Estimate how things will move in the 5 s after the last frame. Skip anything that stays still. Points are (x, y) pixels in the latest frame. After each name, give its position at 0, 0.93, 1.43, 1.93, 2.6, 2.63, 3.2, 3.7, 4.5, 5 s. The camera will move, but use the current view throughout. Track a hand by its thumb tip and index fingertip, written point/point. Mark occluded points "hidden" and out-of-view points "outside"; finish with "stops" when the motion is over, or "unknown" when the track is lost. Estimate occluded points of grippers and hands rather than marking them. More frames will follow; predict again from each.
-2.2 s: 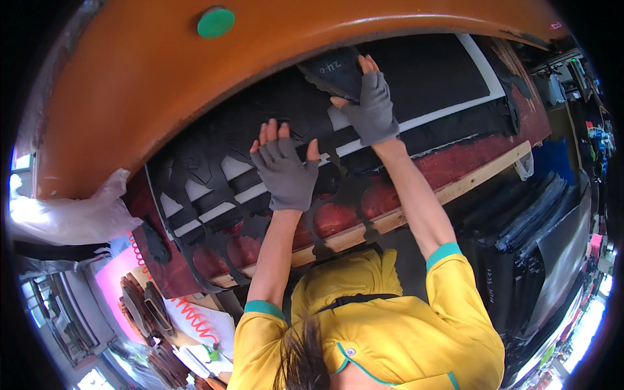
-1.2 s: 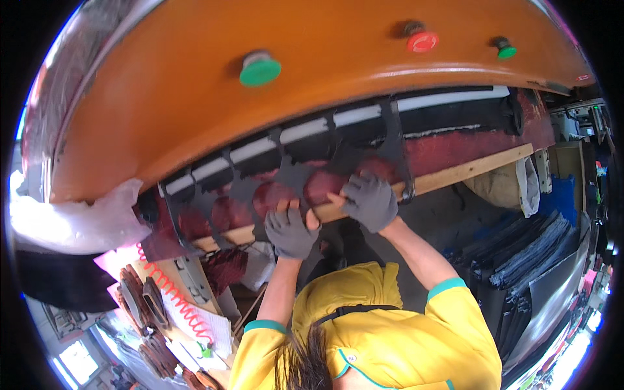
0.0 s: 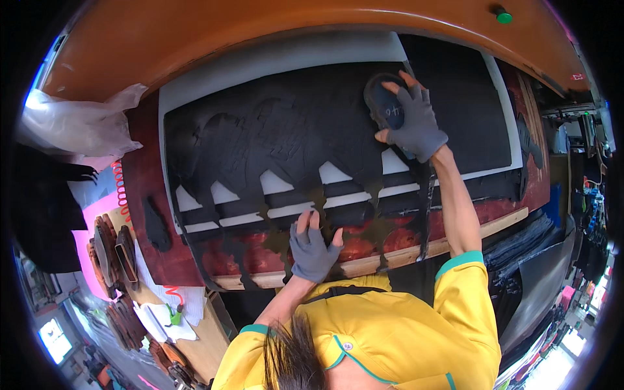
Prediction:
blue metal cutting die marked 240: (387, 101) (474, 114) (466, 122) (466, 128) stops
black sheet with cut-out holes: (288, 156) (302, 189) (301, 188) (301, 183) (300, 179) (301, 177) (283, 190) (287, 193) (303, 188) (302, 193)
stack of black cut sole pieces: hidden hidden hidden (195, 197) (248, 194) (246, 193) (310, 112) (366, 87) (348, 188) (347, 198)
left hand: (337, 231)/(316, 213) (331, 282)/(324, 266) (239, 252)/(218, 246) (205, 245)/(209, 227) (254, 243)/(255, 226) (253, 244)/(255, 226) (315, 246)/(315, 237) (303, 245)/(301, 238) (349, 246)/(351, 235) (344, 246)/(345, 236)
right hand: (383, 133)/(387, 84) (469, 113)/(474, 91) (453, 108)/(474, 92) (217, 232)/(203, 218) (265, 230)/(256, 218) (264, 226)/(254, 215) (349, 85)/(347, 83) (373, 122)/(380, 97) (364, 215)/(357, 204) (360, 228)/(355, 215)

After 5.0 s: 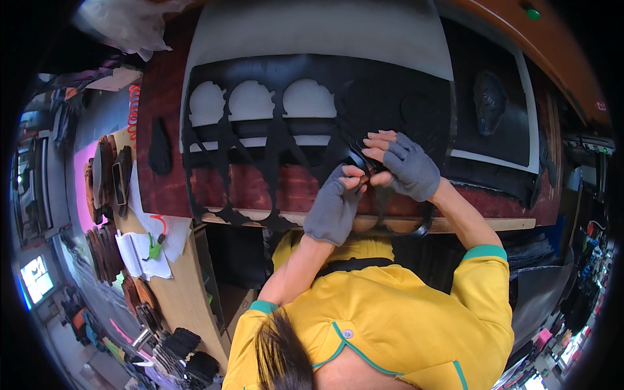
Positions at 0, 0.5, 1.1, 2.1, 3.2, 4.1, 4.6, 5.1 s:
black sheet with cut-out holes: (317, 136) (317, 135) (318, 135) (283, 135) stops
stack of black cut sole pieces: (366, 132) (411, 37) (420, 126) (355, 112) (300, 119) (290, 141) (313, 124) (307, 120)
left hand: (352, 183)/(355, 172) (401, 207)/(406, 199) (408, 186)/(412, 180) (360, 121)/(345, 109) (270, 132)/(266, 130) (290, 153)/(277, 173) (243, 179)/(272, 190) (353, 147)/(315, 165)
right hand: (372, 168)/(370, 149) (454, 30)/(448, 32) (436, 155)/(434, 141) (376, 122)/(360, 114) (334, 94)/(330, 103) (319, 148)/(311, 125) (366, 81)/(358, 79) (363, 83)/(351, 81)

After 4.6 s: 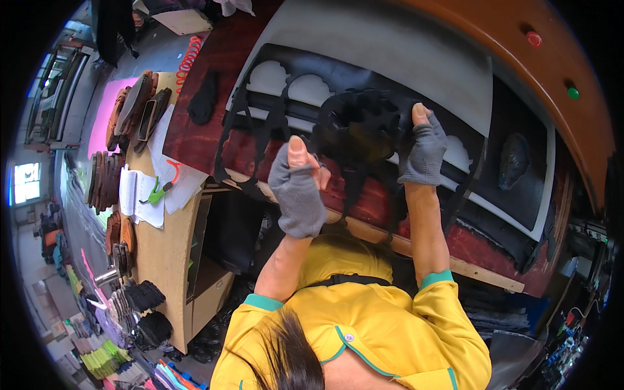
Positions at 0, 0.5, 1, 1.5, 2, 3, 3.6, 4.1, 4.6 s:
black sheet with cut-out holes: (336, 146) (336, 146) (336, 146) (336, 146) (336, 146) (349, 141) (352, 162) (393, 334) (380, 388)
stack of black cut sole pieces: (361, 127) (363, 118) (398, 112) (387, 113) (352, 115) (213, 106) hidden hidden hidden
left hand: (292, 143)/(310, 166) (396, 151)/(358, 157) (343, 158)/(344, 173) (406, 164)/(375, 122) (336, 132)/(340, 108) (200, 100)/(184, 95) (301, 87)/(301, 65) (391, 278)/(395, 266) (433, 356)/(438, 358)
right hand: (418, 106)/(411, 102) (417, 106)/(406, 102) (450, 101)/(439, 95) (433, 98)/(422, 90) (399, 113)/(383, 105) (437, 133)/(464, 123) (430, 206)/(448, 206) (371, 372)/(372, 380) outside

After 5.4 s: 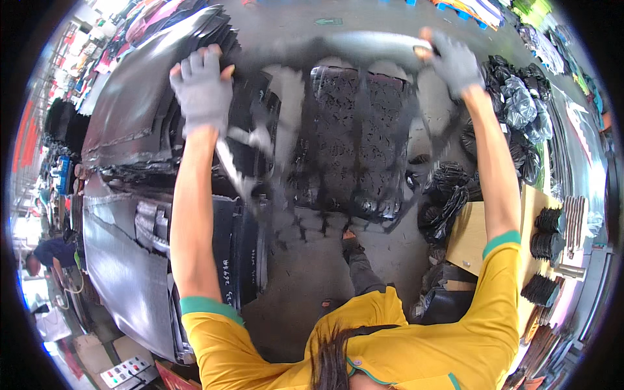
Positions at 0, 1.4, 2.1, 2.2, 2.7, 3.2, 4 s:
black sheet with cut-out holes: (331, 136) (262, 133) stops
large uncut glossy black sheet: (141, 102) (117, 114) (110, 108) (87, 112) (94, 103) (97, 147) (82, 269)
left hand: (230, 69)/(216, 51) (211, 284)/(214, 272) (127, 182)/(128, 178) (109, 152)/(118, 152) (119, 114)/(118, 118) (137, 191)/(143, 193) (109, 389)/(101, 377)
right hand: (415, 54)/(427, 34) (193, 43)/(214, 28) (187, 20)/(201, 17) (151, 57)/(161, 53) (152, 106)/(144, 103) (151, 147)/(146, 146) (75, 276)/(70, 286)

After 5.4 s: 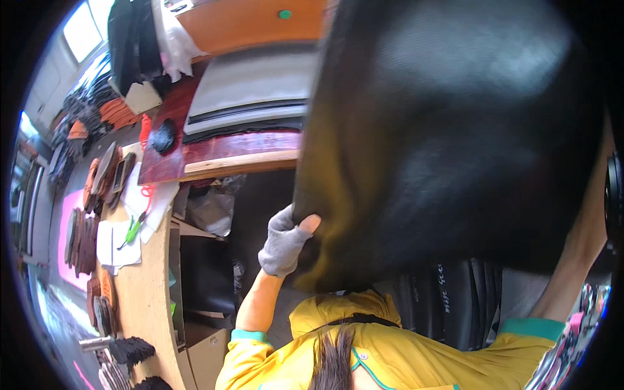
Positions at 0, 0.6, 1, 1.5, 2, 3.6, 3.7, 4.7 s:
blue metal cutting die marked 240: hidden (369, 80) (369, 80) (369, 80) (369, 80) (381, 92) (382, 94) (234, 90)
large uncut glossy black sheet: (444, 146) (277, 126) (266, 106) (265, 104) (267, 95) (271, 87) (269, 88) (249, 81)
left hand: (318, 220)/(317, 202) (206, 178)/(205, 177) (190, 137)/(186, 135) (193, 144)/(191, 147) (214, 102)/(205, 94) (200, 125)/(195, 117) (199, 125)/(195, 117) (205, 120)/(199, 111)
right hand: (551, 100)/(559, 75) (354, 134)/(374, 129) (353, 113)/(360, 115) (354, 136)/(366, 136) (322, 88)/(334, 75) (366, 88)/(388, 82) (367, 89)/(389, 82) (276, 72)/(265, 64)

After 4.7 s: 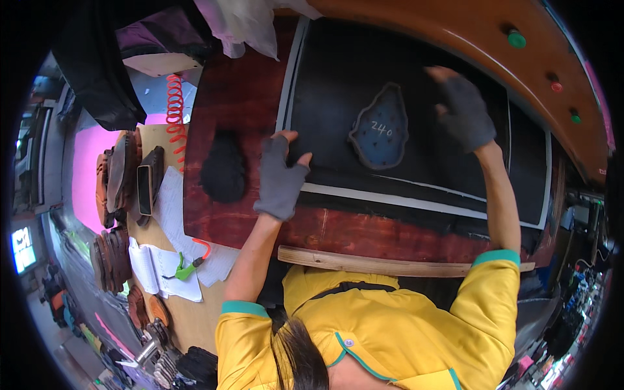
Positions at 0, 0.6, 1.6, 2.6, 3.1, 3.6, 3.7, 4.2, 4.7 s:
blue metal cutting die marked 240: (380, 130) (380, 130) (381, 114) (333, 95) (336, 46) hidden hidden hidden (333, 55)
red wooden sliding press table: (375, 224) (375, 224) (375, 224) (375, 224) (384, 163) (397, 134) (398, 132) (405, 121) (407, 158)
large uncut glossy black sheet: (405, 112) (410, 111) (402, 102) (393, 83) (421, 64) (432, 55) stops
left hand: (306, 154)/(293, 132) (297, 129)/(291, 124) (312, 154)/(305, 141) (315, 135)/(305, 112) (318, 75)/(307, 61) (377, 143)/(371, 135) (377, 141)/(372, 135) (378, 137)/(370, 137) (330, 94)/(295, 68)
right hand: (444, 108)/(437, 86) (493, 143)/(504, 152) (362, 150)/(390, 112) (332, 141)/(351, 116) (348, 81)/(387, 54) (458, 72)/(508, 70) (422, 117)/(457, 97) (404, 141)/(412, 147) (342, 108)/(368, 70)

